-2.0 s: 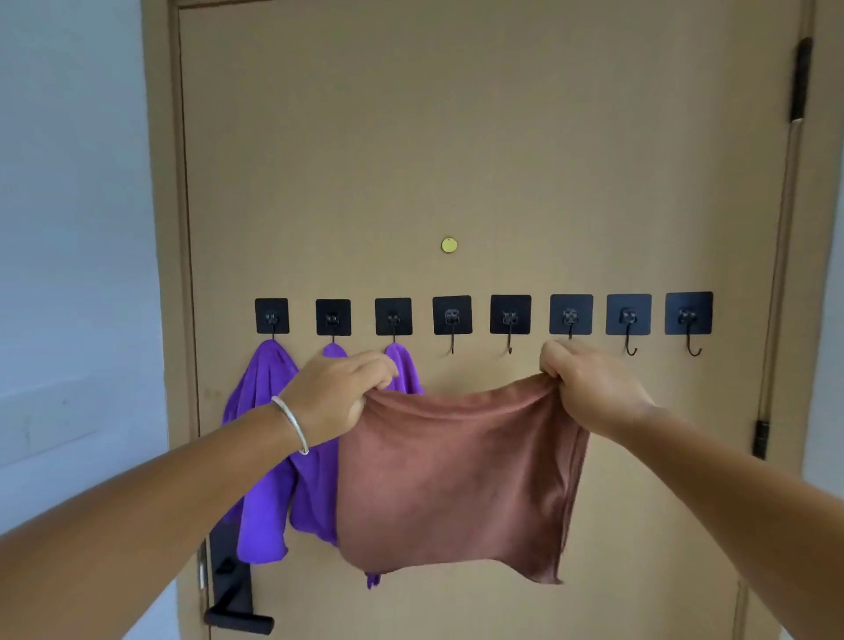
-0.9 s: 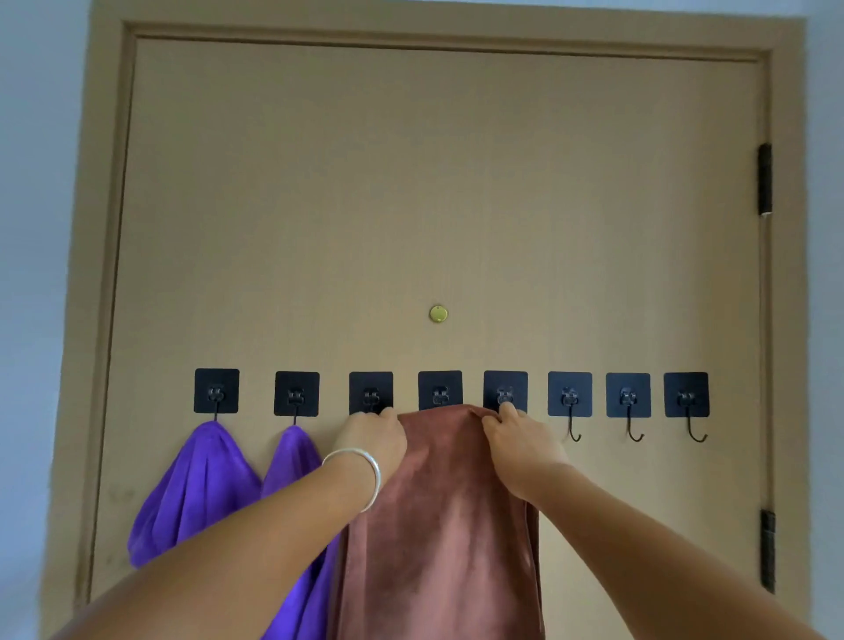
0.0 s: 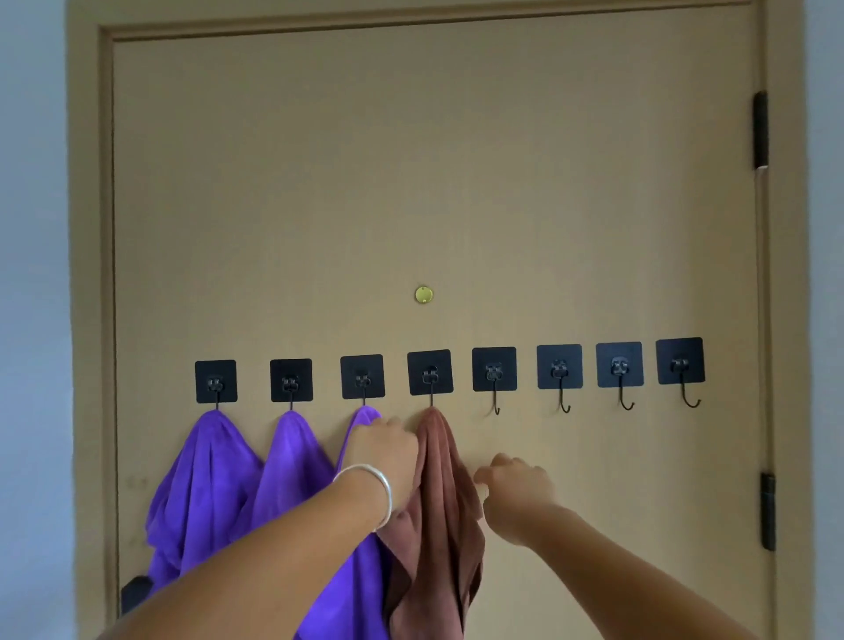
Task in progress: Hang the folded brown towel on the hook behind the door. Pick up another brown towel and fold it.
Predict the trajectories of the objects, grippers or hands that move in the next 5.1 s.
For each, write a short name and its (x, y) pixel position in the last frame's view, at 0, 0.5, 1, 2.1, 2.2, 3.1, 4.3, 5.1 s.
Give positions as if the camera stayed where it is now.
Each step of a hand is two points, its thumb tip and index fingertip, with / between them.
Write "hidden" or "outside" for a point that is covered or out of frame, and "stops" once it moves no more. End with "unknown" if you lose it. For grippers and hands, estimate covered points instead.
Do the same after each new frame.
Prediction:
brown towel: (435, 528) (450, 483) (450, 483) hidden hidden hidden hidden hidden
left hand: (399, 457)/(402, 444) (577, 452)/(580, 420) (829, 534)/(835, 466) unknown
right hand: (490, 490)/(475, 476) (697, 500)/(676, 465) outside unknown

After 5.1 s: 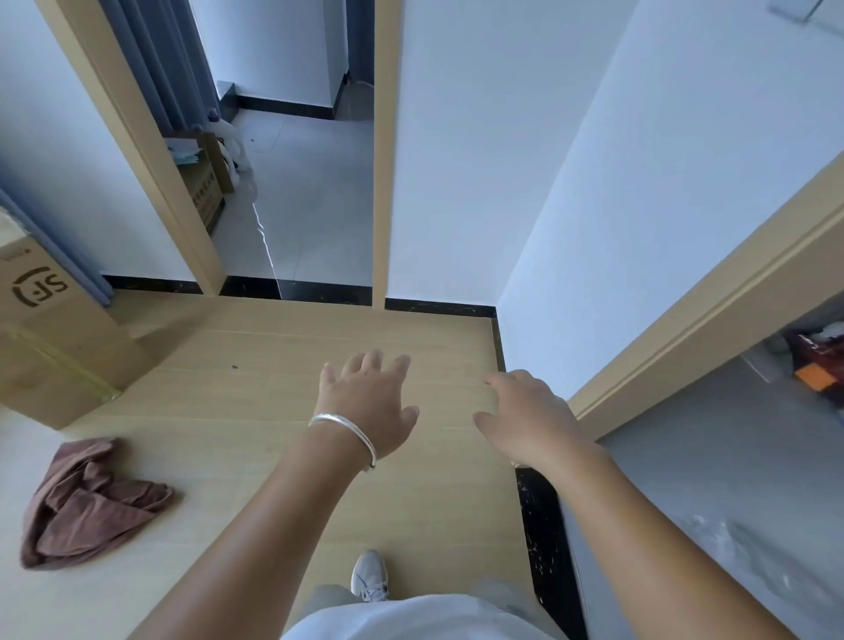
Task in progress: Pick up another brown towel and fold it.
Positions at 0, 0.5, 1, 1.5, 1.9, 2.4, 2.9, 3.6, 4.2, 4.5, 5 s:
brown towel: (86, 508) (86, 508) (86, 508) (86, 508) (86, 508) (86, 508) (86, 508) (86, 508) (83, 525) (25, 543) outside
left hand: (417, 397)/(406, 351) (375, 294)/(362, 269) (320, 202)/(296, 182) (194, 225)/(157, 215) (90, 245)/(47, 245) (41, 339)/outside (57, 388)/(24, 416) (126, 492)/(110, 524) (122, 527)/(109, 548) (40, 583)/(20, 610) outside
right hand: (482, 408)/(485, 372) (430, 290)/(432, 275) (368, 199)/(360, 193) (242, 202)/(224, 192) (129, 198)/(106, 191) (42, 267)/(8, 273) (38, 335)/(11, 352) (80, 462)/(57, 490) (61, 511)/(59, 523) outside outside

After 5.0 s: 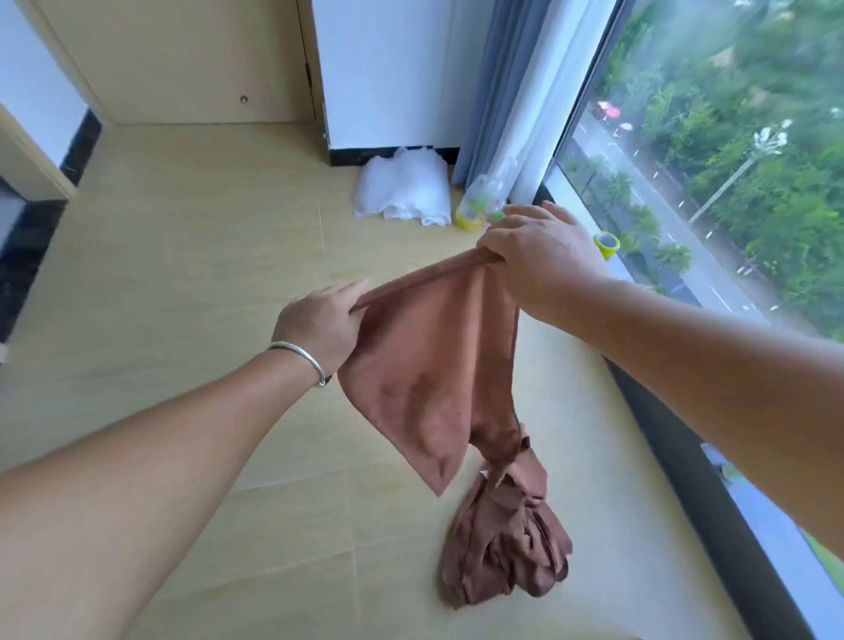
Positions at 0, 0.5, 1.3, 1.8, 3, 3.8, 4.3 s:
brown towel: (433, 363) (288, 393) outside (237, 615) outside (309, 599) (310, 569)
left hand: (362, 298)/(369, 279) (150, 389)/(170, 366) outside (97, 579)/(118, 561) outside (273, 589)/(270, 558) (291, 593)/(285, 568)
right hand: (504, 247)/(479, 249) (399, 356)/(401, 354) outside (338, 494)/(330, 485) outside (341, 543)/(337, 522) (342, 571)/(336, 540)

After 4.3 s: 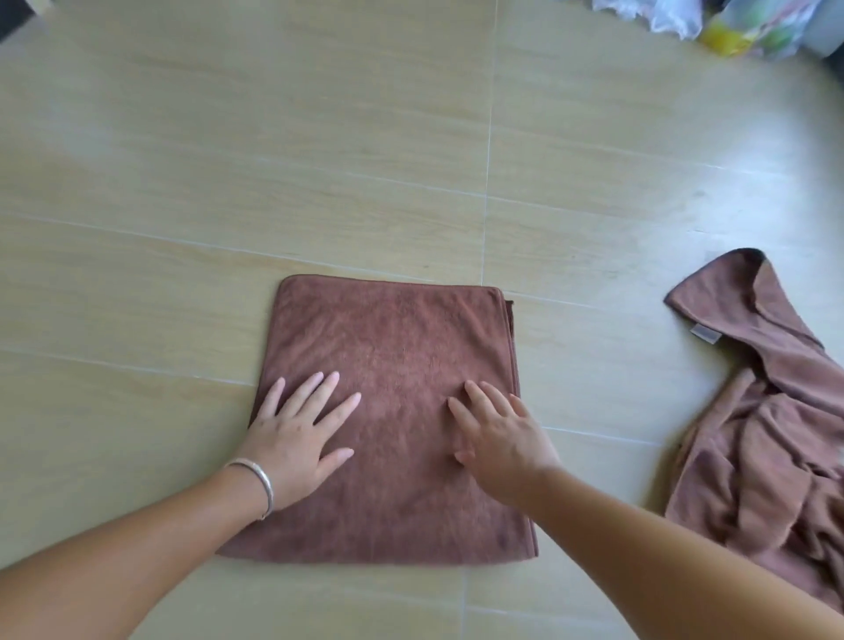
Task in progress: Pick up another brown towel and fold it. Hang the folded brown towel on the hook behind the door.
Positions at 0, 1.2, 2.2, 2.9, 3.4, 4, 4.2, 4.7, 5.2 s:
brown towel: (390, 422) outside hidden hidden hidden hidden hidden hidden hidden
left hand: (350, 445)/(345, 405) outside/(14, 330) unknown

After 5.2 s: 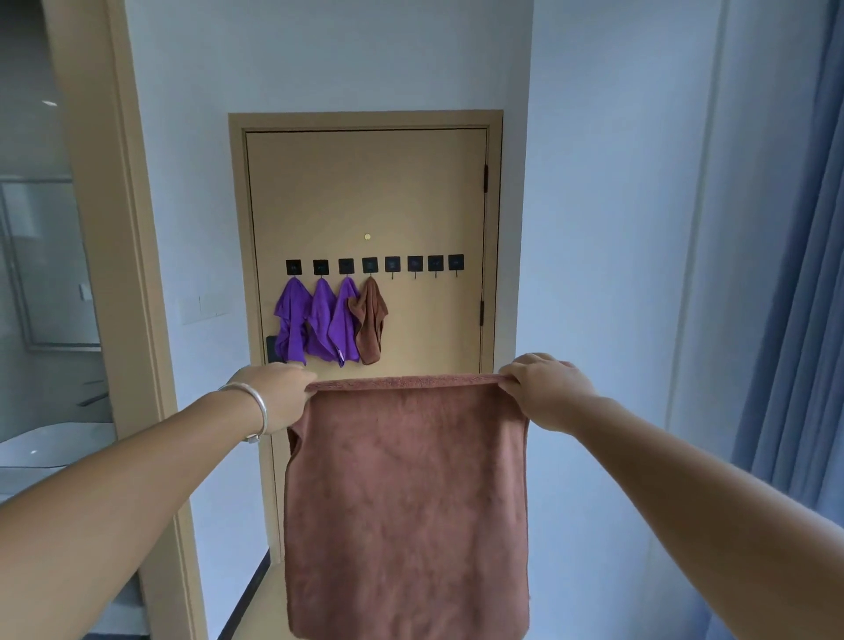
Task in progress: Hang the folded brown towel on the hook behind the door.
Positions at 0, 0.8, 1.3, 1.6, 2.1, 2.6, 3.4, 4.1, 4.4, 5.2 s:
brown towel: (409, 508) (399, 410) (380, 363) (388, 358) (400, 343) (394, 326) (392, 312) (393, 319) (392, 310) (392, 293)
left hand: (306, 380)/(297, 398) (339, 332)/(334, 342) (333, 311)/(327, 318) (342, 307)/(338, 313) (363, 295)/(362, 297) (359, 290)/(370, 279) (371, 277)/(379, 273) (387, 298)/(389, 295) (389, 277)/(393, 275) (446, 288)/(452, 286)
right hand: (501, 374)/(501, 379) (458, 329)/(465, 337) (424, 309)/(428, 312) (426, 303)/(428, 305) (433, 293)/(434, 294) (428, 288)/(423, 294) (409, 273)/(406, 268) (400, 305)/(394, 290) (419, 295)/(415, 292) (474, 291)/(474, 287)

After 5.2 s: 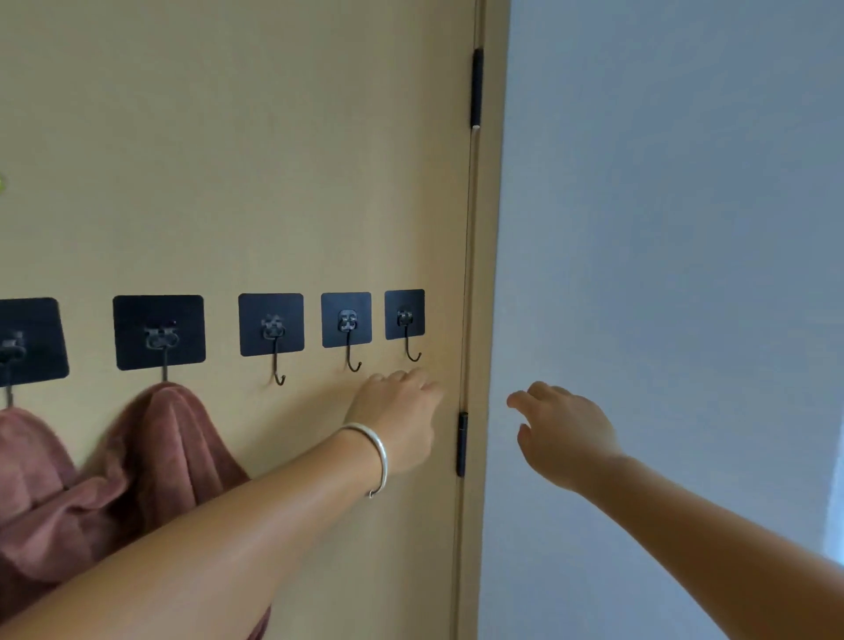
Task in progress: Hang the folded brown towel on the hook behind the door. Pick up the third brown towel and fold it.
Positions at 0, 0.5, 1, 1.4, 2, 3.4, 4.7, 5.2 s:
left hand: (421, 412)/(434, 397) (640, 497)/(642, 436) unknown
right hand: (524, 414)/(504, 394) (821, 579)/(783, 519) unknown

